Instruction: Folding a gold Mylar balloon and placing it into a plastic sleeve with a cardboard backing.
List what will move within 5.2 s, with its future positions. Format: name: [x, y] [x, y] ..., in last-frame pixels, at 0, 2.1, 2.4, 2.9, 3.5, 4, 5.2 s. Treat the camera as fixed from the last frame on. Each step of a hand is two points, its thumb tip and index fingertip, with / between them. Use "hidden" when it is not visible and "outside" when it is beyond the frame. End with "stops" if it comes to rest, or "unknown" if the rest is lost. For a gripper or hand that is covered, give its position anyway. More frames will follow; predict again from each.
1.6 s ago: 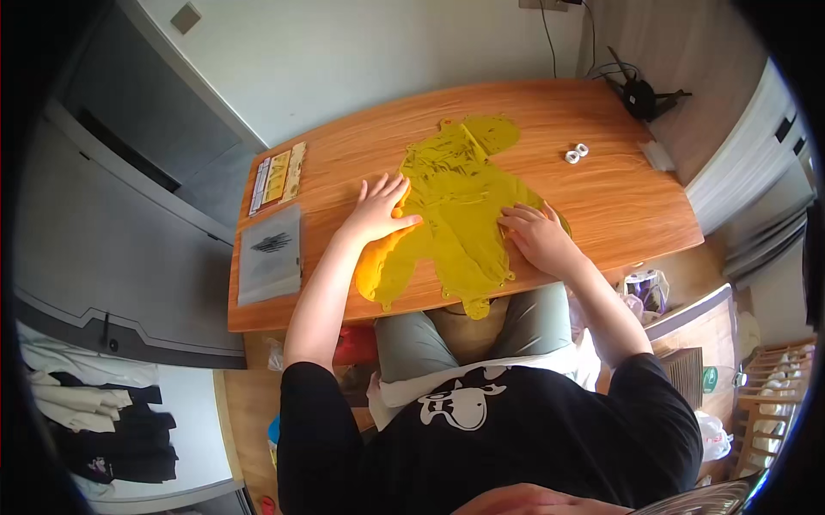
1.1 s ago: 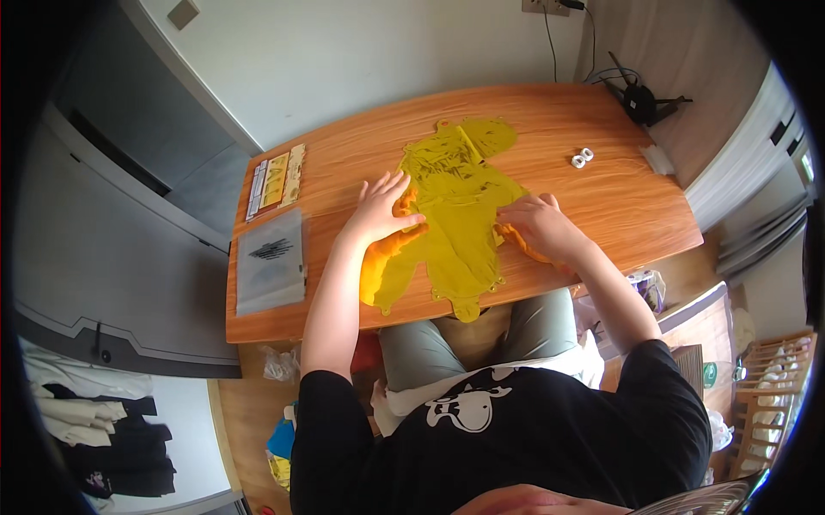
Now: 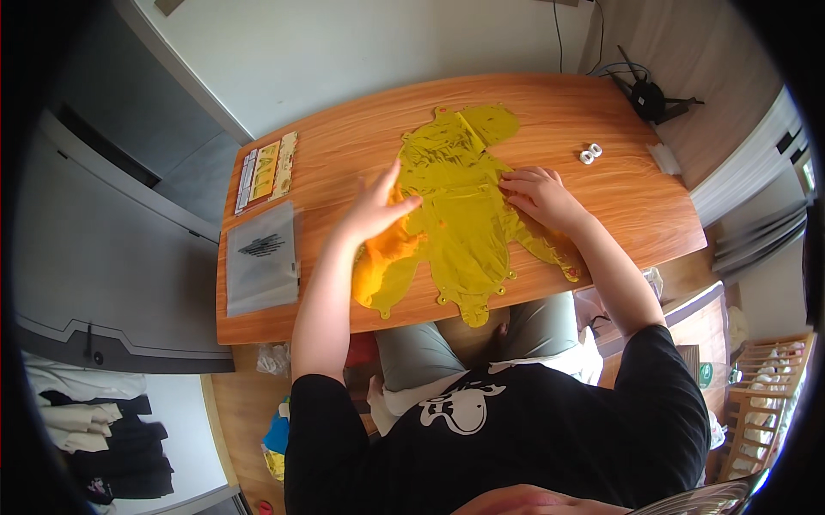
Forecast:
left hand: [426, 202]/[399, 162] [412, 228]/[390, 175] [428, 217]/[405, 167] [436, 224]/[418, 173] [433, 225]/[418, 173] unknown

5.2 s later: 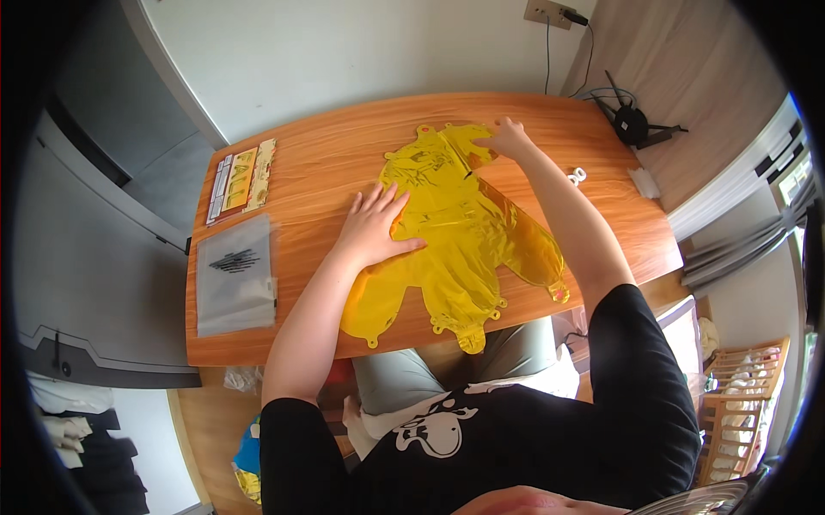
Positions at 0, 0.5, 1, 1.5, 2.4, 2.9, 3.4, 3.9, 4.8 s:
gold Mylar balloon: [449, 229] [449, 228] [446, 229] [440, 230] [442, 232] [441, 230] [444, 229] [433, 230] [427, 233]
right hand: [476, 141]/[499, 119] [471, 129]/[483, 119] [460, 123]/[474, 103] [439, 129]/[435, 119] [428, 158]/[431, 136] [423, 160]/[431, 129] [509, 219]/[529, 202] [476, 218]/[469, 220] [455, 204]/[450, 181]

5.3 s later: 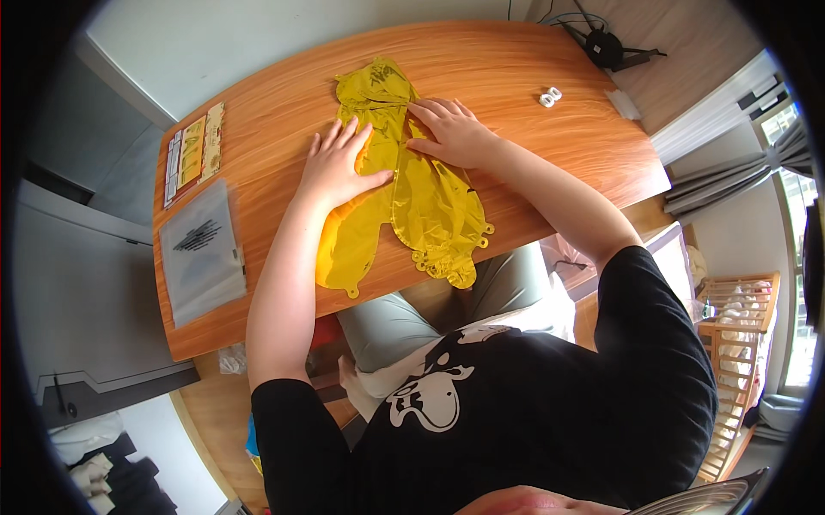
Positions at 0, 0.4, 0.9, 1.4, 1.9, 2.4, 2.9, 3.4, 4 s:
gold Mylar balloon: [397, 170] [394, 166] [390, 167] [387, 170] [387, 169] [386, 169] [380, 176] [391, 163] [389, 174]
left hand: [390, 177]/[367, 123] [380, 173]/[368, 123] [341, 106]/[332, 80] [403, 83]/[401, 79] [414, 91]/[402, 79] [402, 99]/[409, 87] [398, 86]/[404, 75] [452, 219]/[457, 192] [380, 210]/[389, 197]
right hand: [411, 144]/[413, 102] [404, 153]/[411, 103] [401, 156]/[408, 104] [396, 159]/[401, 107] [395, 157]/[401, 107] [395, 156]/[403, 103] [390, 159]/[397, 106] [408, 158]/[397, 106] [394, 150]/[400, 103]

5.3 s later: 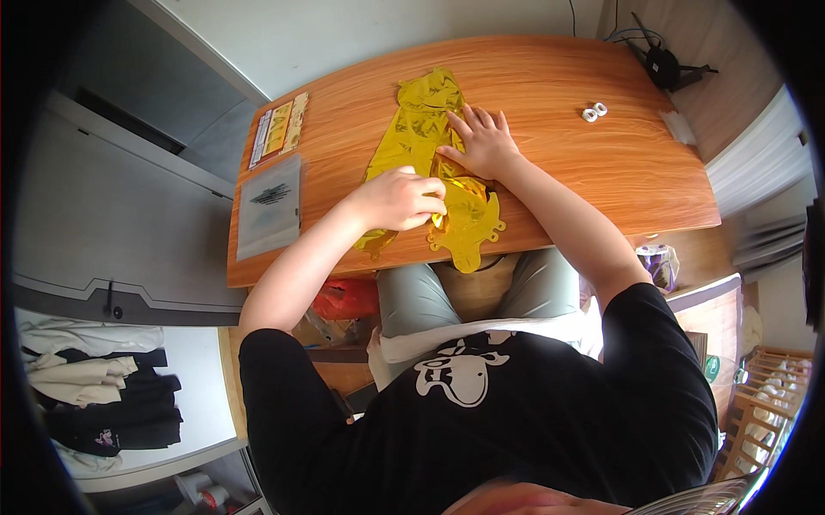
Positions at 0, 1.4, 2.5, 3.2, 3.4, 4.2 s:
left hand: [427, 217]/[438, 215] [445, 199]/[447, 176] [439, 214]/[442, 153] [433, 218]/[460, 137] [435, 219]/[460, 139] [436, 225]/[448, 188]

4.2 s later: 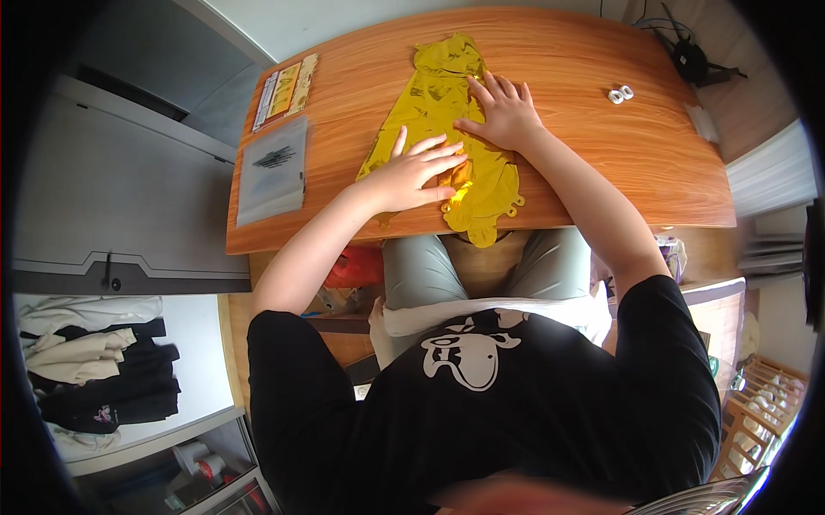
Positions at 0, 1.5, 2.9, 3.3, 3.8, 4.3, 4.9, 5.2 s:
gold Mylar balloon: [446, 134] [441, 138] [474, 135] [475, 133] [472, 137] [470, 131] stops
left hand: [451, 195]/[465, 157] [373, 175]/[364, 177] [452, 146]/[441, 90] [460, 144]/[448, 89] [462, 142]/[454, 93] [454, 141]/[454, 94] [433, 97]/[427, 74] [431, 102]/[423, 80]
right hand: [458, 124]/[472, 76] [457, 125]/[473, 77] [482, 108]/[486, 92] [487, 106]/[483, 90] [490, 100]/[476, 83] [463, 175]/[442, 164] [459, 183]/[434, 173] [459, 183]/[436, 174]

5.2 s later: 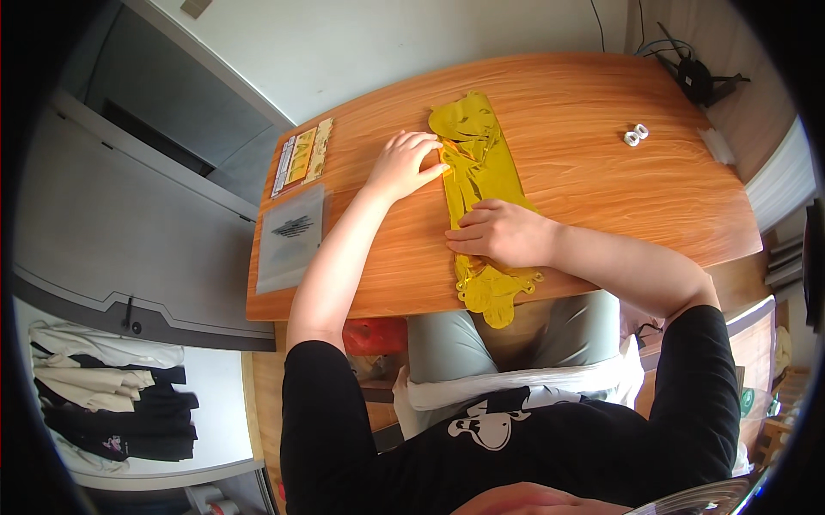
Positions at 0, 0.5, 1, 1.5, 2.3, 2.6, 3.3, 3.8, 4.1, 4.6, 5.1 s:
gold Mylar balloon: [482, 196] [484, 194] [482, 194] [485, 193] [493, 204] stops
left hand: [447, 166]/[437, 143] [445, 168]/[442, 136] [444, 165]/[431, 124] [474, 201]/[474, 163] [484, 208]/[479, 165] [490, 218]/[484, 166] [496, 234]/[484, 165] unknown
right hand: [480, 252]/[456, 244] [480, 254]/[455, 244] [479, 254]/[455, 244] [477, 256]/[456, 246] [511, 175]/[505, 165] [516, 178]/[505, 165] [559, 226]/[534, 226] [508, 232]/[497, 221] [518, 239]/[506, 234] [517, 236]/[507, 225] [518, 252]/[513, 195]

